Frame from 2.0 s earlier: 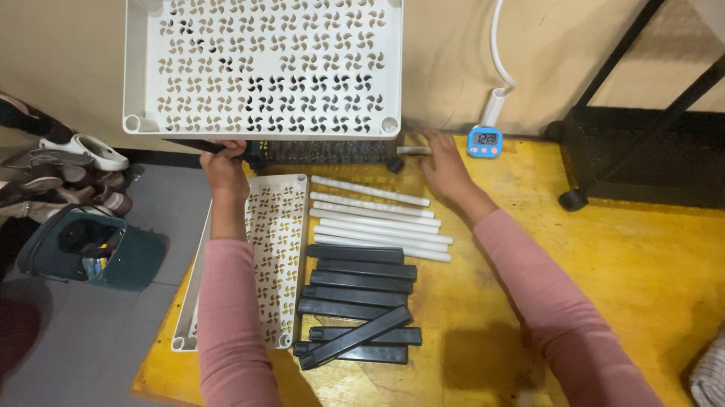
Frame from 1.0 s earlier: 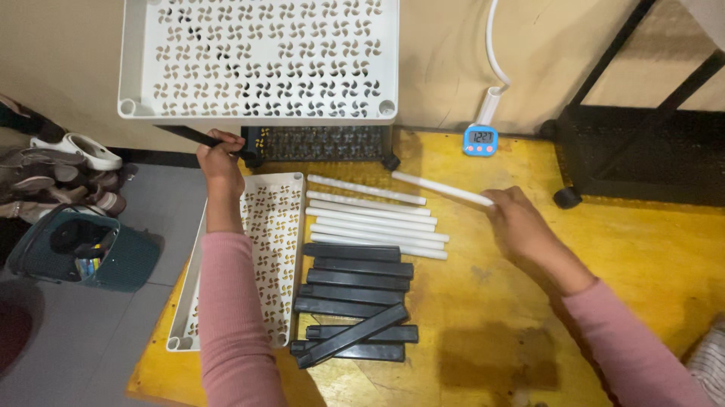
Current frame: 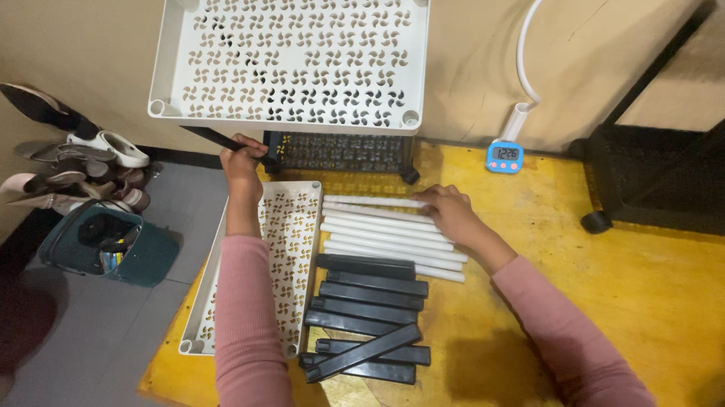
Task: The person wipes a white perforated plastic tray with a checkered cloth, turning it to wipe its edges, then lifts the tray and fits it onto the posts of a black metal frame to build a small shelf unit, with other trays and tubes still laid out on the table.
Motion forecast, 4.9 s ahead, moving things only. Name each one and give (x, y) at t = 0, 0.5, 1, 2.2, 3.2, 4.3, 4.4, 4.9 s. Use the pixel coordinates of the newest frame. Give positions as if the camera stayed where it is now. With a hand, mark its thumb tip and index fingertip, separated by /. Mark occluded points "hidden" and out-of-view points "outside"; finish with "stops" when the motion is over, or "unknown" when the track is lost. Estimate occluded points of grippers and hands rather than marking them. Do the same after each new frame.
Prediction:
two-tier shelf unit with black frame and white top tray: (304, 99) (306, 100) (307, 99) (313, 99) (324, 91) (360, 119) stops
left hand: (256, 154)/(255, 146) (255, 154)/(256, 147) (250, 150)/(248, 144) (258, 174)/(243, 152) (259, 162)/(250, 152) (302, 141)/(269, 159) (309, 142)/(279, 161) (449, 150)/(411, 153)
right hand: (425, 212)/(413, 199) (423, 183)/(441, 158) (405, 187)/(408, 172) (400, 188)/(402, 173) (407, 186)/(417, 160) (530, 201)/(560, 175) (533, 206)/(560, 178) (572, 217)/(593, 187)

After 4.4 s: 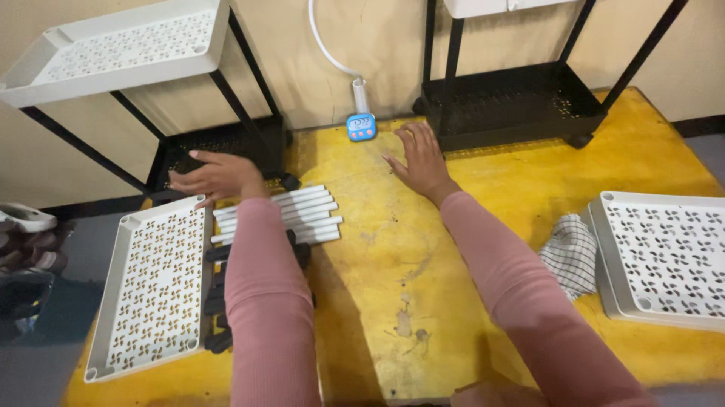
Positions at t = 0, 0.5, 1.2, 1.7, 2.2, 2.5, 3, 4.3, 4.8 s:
white perforated plastic tray: (674, 256) (674, 256) (674, 256) (674, 256) (674, 256) (674, 256) (674, 256) (713, 275) (623, 205)
left hand: (189, 152)/(168, 174) (296, 126)/(272, 138) (604, 168)/(601, 127) (652, 264)/(678, 247) (605, 282)/(632, 271) (601, 278)/(635, 268) (599, 275)/(634, 262) (616, 277)/(622, 275) (509, 240)/(517, 238)
right hand: (388, 158)/(398, 130) (409, 155)/(412, 127) (686, 154)/(706, 135) outside outside outside outside outside outside

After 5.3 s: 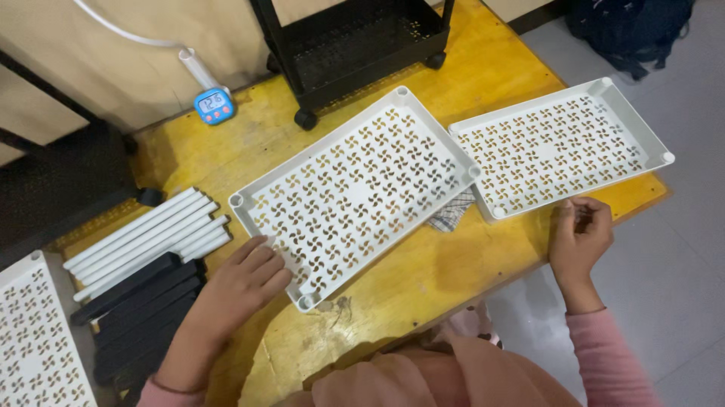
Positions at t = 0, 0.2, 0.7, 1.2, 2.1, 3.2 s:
white perforated plastic tray: (356, 197) (350, 210) (346, 223) (338, 222) (308, 228) (299, 230)
checkered cloth: (452, 210) (452, 210) (452, 210) (452, 210) (408, 192) (379, 193)
left hand: (275, 282)/(280, 275) (264, 299)/(266, 289) (264, 309)/(268, 291) (263, 296)/(263, 277) (221, 296)/(227, 279) (241, 302)/(234, 282)
right hand: (567, 202)/(575, 203) (570, 200)/(576, 204) (577, 205)/(581, 209) (577, 202)/(583, 205) (446, 227)/(420, 169) (405, 233)/(406, 181)

